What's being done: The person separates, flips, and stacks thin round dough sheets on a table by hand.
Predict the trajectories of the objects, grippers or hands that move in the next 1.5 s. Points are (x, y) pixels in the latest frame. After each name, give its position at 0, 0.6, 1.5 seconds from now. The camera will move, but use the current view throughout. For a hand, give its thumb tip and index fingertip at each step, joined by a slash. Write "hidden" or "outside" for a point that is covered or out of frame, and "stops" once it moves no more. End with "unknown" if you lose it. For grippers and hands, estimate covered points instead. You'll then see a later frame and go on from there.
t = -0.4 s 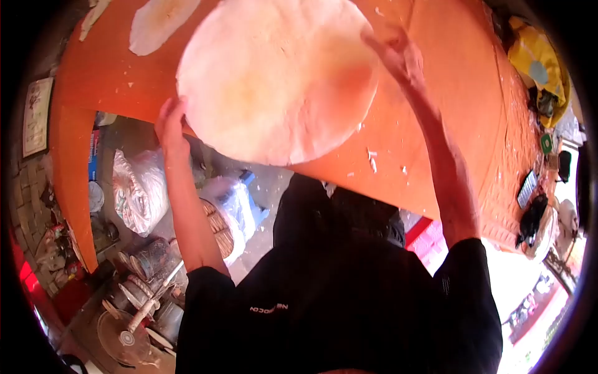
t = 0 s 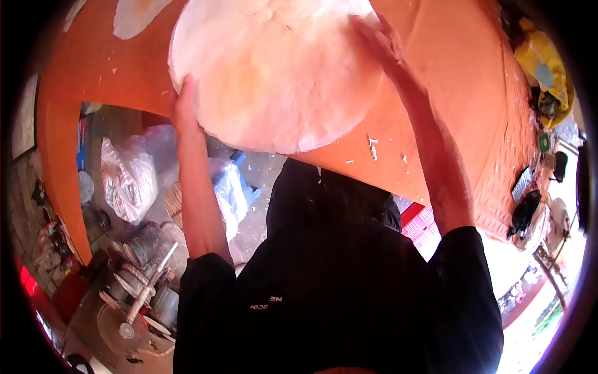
large round dough sheet: (277, 64) (285, 62) (273, 47)
left hand: (188, 77)/(190, 69) (192, 79)/(200, 74) (158, 49)/(172, 46)
right hand: (355, 18)/(364, 16) (372, 13)/(380, 4) (274, 28)/outside

